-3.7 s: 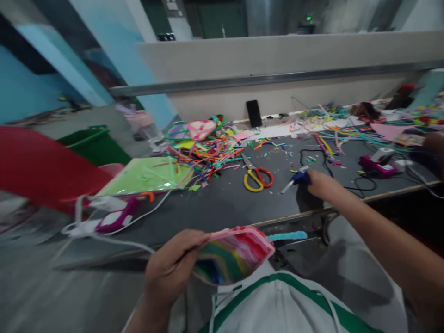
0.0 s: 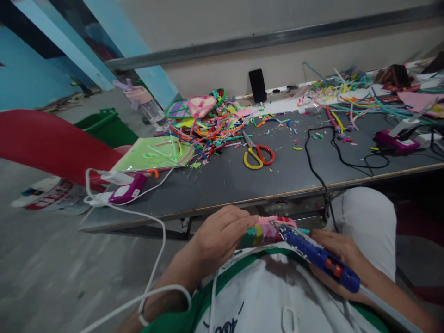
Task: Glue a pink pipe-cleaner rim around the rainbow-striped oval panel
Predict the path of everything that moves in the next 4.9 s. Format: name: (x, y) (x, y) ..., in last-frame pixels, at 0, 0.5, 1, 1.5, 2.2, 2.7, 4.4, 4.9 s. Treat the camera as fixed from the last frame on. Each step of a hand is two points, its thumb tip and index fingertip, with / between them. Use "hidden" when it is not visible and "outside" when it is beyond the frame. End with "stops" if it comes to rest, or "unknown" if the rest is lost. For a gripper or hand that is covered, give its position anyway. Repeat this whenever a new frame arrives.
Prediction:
rainbow-striped oval panel with pink rim: (262, 231) (263, 228) (263, 225) (263, 226) (268, 234) (269, 235) (271, 239) (270, 239)
blue hot glue gun: (318, 256) (335, 243) (328, 237) (324, 236) (333, 237) (329, 238) (328, 242) (330, 248)
left hand: (243, 231)/(259, 221) (240, 231)/(258, 223) (247, 236)/(257, 229) (247, 237)/(257, 228) (254, 249)/(266, 241) (257, 251)/(267, 243) (258, 253)/(267, 248) (257, 253)/(267, 248)
right hand: (310, 260)/(318, 264) (315, 250)/(327, 259) (315, 255)/(323, 274) (315, 258)/(327, 275) (324, 262)/(331, 273) (322, 266)/(336, 277) (330, 270)/(339, 281) unknown

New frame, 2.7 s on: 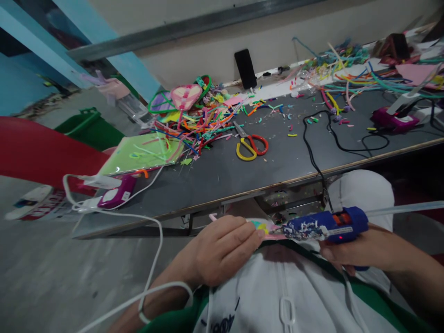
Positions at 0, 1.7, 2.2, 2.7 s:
blue hot glue gun: (326, 226) (326, 229) (328, 235) (331, 241)

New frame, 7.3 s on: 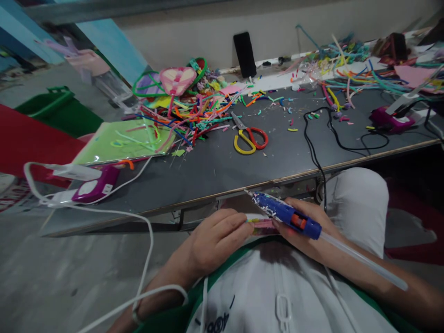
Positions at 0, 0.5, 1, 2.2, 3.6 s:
blue hot glue gun: (286, 215) (284, 215) (282, 215) (282, 214) (281, 192)
left hand: (242, 237)/(251, 230) (244, 232)/(252, 232) (245, 233)/(252, 232) (240, 234)/(254, 228) (241, 215)/(258, 214)
right hand: (281, 223)/(286, 227) (279, 223)/(285, 228) (279, 222)/(286, 227) (280, 221)/(286, 228) (277, 214)/(280, 212)

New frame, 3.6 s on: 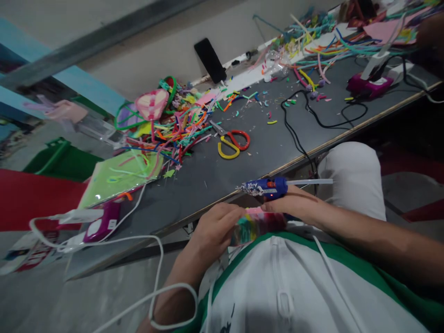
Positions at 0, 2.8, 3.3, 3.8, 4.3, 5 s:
rainbow-striped oval panel with pink rim: (254, 227) (256, 224) (257, 225) (256, 225) (255, 225) (246, 219)
blue hot glue gun: (265, 189) (269, 190) (268, 189) (267, 193) (267, 195) (263, 176)
left hand: (232, 220)/(246, 216) (239, 218)/(249, 214) (239, 220)/(251, 215) (239, 222)/(251, 216) (240, 221)/(252, 218) (241, 196)/(246, 199)
right hand: (264, 211)/(267, 208) (268, 211)/(269, 209) (267, 208)/(265, 206) (264, 214)/(266, 213) (266, 215)/(268, 216) (260, 196)/(260, 193)

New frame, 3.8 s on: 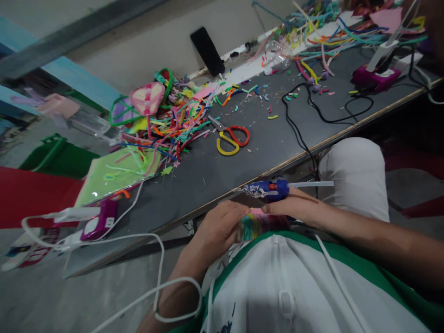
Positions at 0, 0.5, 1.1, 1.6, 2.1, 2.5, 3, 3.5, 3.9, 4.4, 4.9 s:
rainbow-striped oval panel with pink rim: (257, 224) (256, 224) (246, 217) (235, 205) (235, 219) (229, 222) (221, 229) (238, 237) (243, 236) (248, 236) (250, 236)
blue hot glue gun: (268, 191) (267, 192) (264, 173) (282, 148) (282, 191) (290, 136) (269, 138) (278, 142) stops
left hand: (239, 220)/(251, 214) (240, 220)/(252, 216) (240, 194)/(246, 197) (224, 178)/(233, 181) (228, 185)/(236, 188) (217, 187)/(224, 190) (205, 197)/(215, 199) (224, 209)/(235, 208) (229, 211)/(241, 210) (230, 214)/(246, 217) (235, 213)/(249, 215)
right hand: (265, 212)/(266, 211) (267, 213)/(269, 214) (261, 194)/(260, 190) (265, 168)/(265, 167) (268, 201)/(264, 192) (276, 157)/(284, 145) (276, 145)/(273, 131) (249, 208)/(254, 205) (259, 209)/(260, 208) (262, 212)/(263, 210) (260, 215)/(266, 212)

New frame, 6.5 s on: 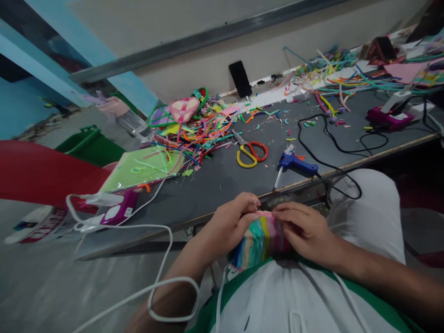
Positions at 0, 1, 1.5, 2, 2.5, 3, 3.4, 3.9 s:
rainbow-striped oval panel with pink rim: (262, 238) (266, 235) (281, 211) (275, 221) (271, 228) (268, 225) (264, 235) (268, 237)
left hand: (255, 213)/(259, 209) (251, 215)/(258, 202) (225, 235)/(229, 182) (250, 226)/(261, 225) (254, 246)/(264, 244) (245, 224)/(249, 217) (244, 213)/(259, 202) (254, 217)/(266, 214)
right hand: (287, 223)/(272, 219) (292, 222)/(280, 219) (323, 207)/(308, 203) (303, 232)/(292, 230) (307, 246)/(298, 250) (295, 207)/(282, 210) (275, 203)/(267, 206) (278, 212)/(277, 213)

